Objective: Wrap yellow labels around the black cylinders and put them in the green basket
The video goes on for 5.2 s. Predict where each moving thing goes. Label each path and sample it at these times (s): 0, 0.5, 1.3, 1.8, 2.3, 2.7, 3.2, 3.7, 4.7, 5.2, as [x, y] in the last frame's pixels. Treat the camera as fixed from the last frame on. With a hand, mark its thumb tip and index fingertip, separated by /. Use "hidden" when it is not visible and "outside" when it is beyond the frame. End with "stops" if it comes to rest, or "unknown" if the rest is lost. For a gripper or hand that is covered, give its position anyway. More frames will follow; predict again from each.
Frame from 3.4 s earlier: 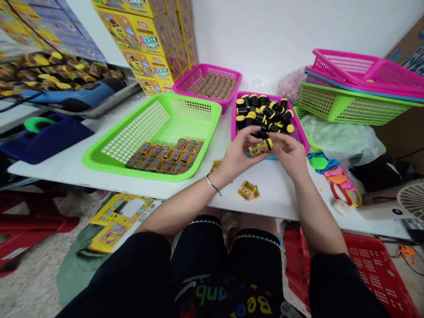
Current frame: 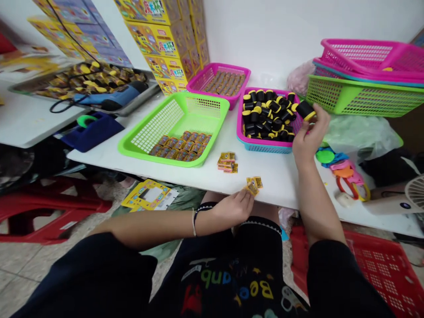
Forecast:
black cylinder with yellow cap: hidden [290, 114] [283, 127] [274, 131] [269, 134] [265, 133] [262, 135] [254, 142] [220, 151] hidden
yellow printed label: [252, 187] [255, 168] [267, 136] [260, 134] [260, 136] [257, 136] [255, 137] [244, 143] [217, 157] hidden
left hand: [246, 202]/[252, 196] [256, 173]/[256, 170] [265, 140]/[266, 116] [265, 140]/[261, 113] [268, 145]/[265, 116] [267, 144]/[266, 116] [270, 142]/[257, 112] [267, 151]/[262, 120] [228, 160]/[225, 154] [191, 134]/[183, 132]

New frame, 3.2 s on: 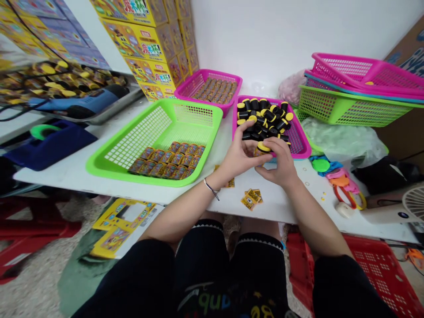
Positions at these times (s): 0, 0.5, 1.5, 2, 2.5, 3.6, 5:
black cylinder with yellow cap: [262, 148] [255, 157] [218, 169] hidden hidden hidden hidden
yellow printed label: [258, 153] [247, 159] [218, 176] hidden hidden hidden hidden
yellow printed label: [249, 201] [249, 201] [249, 201] [249, 201] [249, 201] [276, 159] [266, 144]
left hand: [272, 157]/[256, 124] [270, 167]/[262, 133] [228, 179]/[224, 172] [181, 145]/[171, 144] [240, 180]/[244, 171] [278, 172]/[265, 169] [270, 139]/[260, 151]
right hand: [257, 163]/[262, 144] [251, 171]/[256, 156] [273, 143]/[272, 138] [271, 144]/[269, 146] [262, 149]/[263, 150] unknown

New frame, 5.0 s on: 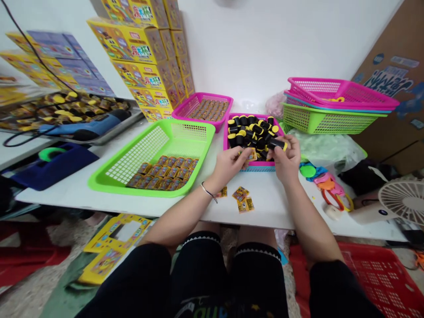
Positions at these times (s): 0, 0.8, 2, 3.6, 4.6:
black cylinder with yellow cap: [278, 144] [263, 156] [252, 160] [246, 162] [246, 165]
yellow printed label: [250, 155] [252, 156] [251, 168] hidden hidden
left hand: [252, 150]/[247, 161] [249, 156]/[252, 163] [258, 165]/[255, 146] [251, 164]/[246, 138] [255, 168]/[247, 139]
right hand: [275, 149]/[282, 140] [259, 160]/[260, 152] [249, 171]/[251, 156] [248, 173]/[247, 155] [239, 178]/[241, 164]

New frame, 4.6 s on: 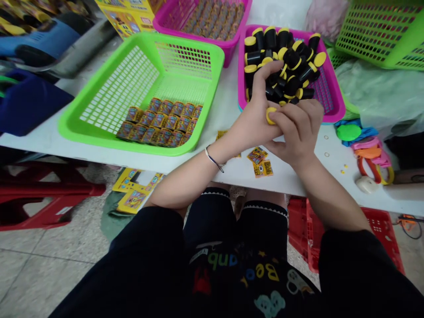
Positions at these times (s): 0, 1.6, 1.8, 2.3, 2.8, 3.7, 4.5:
black cylinder with yellow cap: hidden hidden hidden [312, 88] [320, 89] [316, 103] [293, 115]
yellow printed label: [263, 169] [263, 169] [263, 169] [276, 160] [296, 146] [299, 114] [285, 120]
left hand: [285, 122]/[284, 67] [165, 72]/[160, 76] [234, 138]/[243, 132] [252, 192]/[266, 175] [292, 144]/[298, 142] [290, 121]/[292, 93] [299, 127]/[288, 81]
right hand: [258, 135]/[263, 115] [287, 104]/[286, 101] [287, 111]/[282, 110] [308, 93]/[307, 81] [318, 91]/[326, 71] [322, 104]/[325, 86] [305, 109]/[306, 105]

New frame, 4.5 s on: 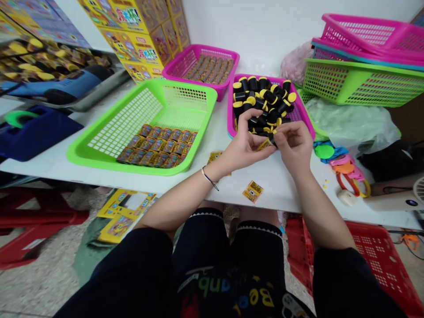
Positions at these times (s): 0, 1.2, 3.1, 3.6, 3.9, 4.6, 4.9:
black cylinder with yellow cap: [272, 140] [258, 148] hidden [197, 127] stops
yellow printed label: [264, 144] [254, 162] hidden [197, 128] stops
yellow printed label: hidden hidden [253, 192] [254, 186] [248, 193] [265, 154] [268, 135]
left hand: [275, 149]/[264, 115] [267, 162]/[273, 130] [203, 120]/[206, 115] [255, 210]/[262, 195] [242, 209]/[253, 202] [267, 154]/[270, 150] [276, 146]/[272, 133]
right hand: [277, 136]/[279, 132] [253, 164]/[259, 146] [280, 120]/[274, 124] [245, 135]/[248, 131] [273, 119]/[270, 121] [281, 128]/[293, 110] [283, 126]/[293, 112]

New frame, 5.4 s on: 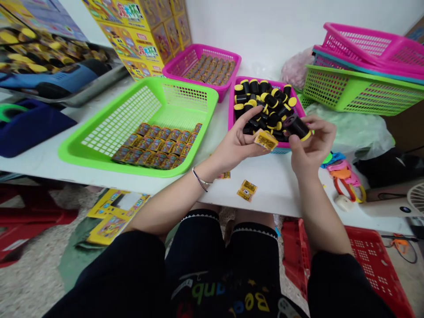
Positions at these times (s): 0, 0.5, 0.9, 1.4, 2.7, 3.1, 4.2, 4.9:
black cylinder with yellow cap: [299, 128] [286, 142] [286, 140] [301, 120] [313, 122] [302, 124] [282, 141] [297, 140]
yellow printed label: [266, 140] [261, 131] [265, 131] hidden [275, 129] [274, 141] [267, 130] [277, 145]
left hand: [270, 143]/[258, 109] [264, 134]/[268, 118] [262, 125]/[270, 131] [257, 122]/[260, 124] [279, 139]/[274, 138] [278, 139]/[271, 142] [275, 147]/[263, 120] [274, 149]/[267, 111]
right hand: [292, 141]/[305, 124] [282, 155]/[296, 142] [282, 150]/[293, 132] [302, 129]/[310, 115] [312, 127]/[319, 117] [300, 133]/[313, 119] [281, 153]/[294, 142] [308, 144]/[302, 125]

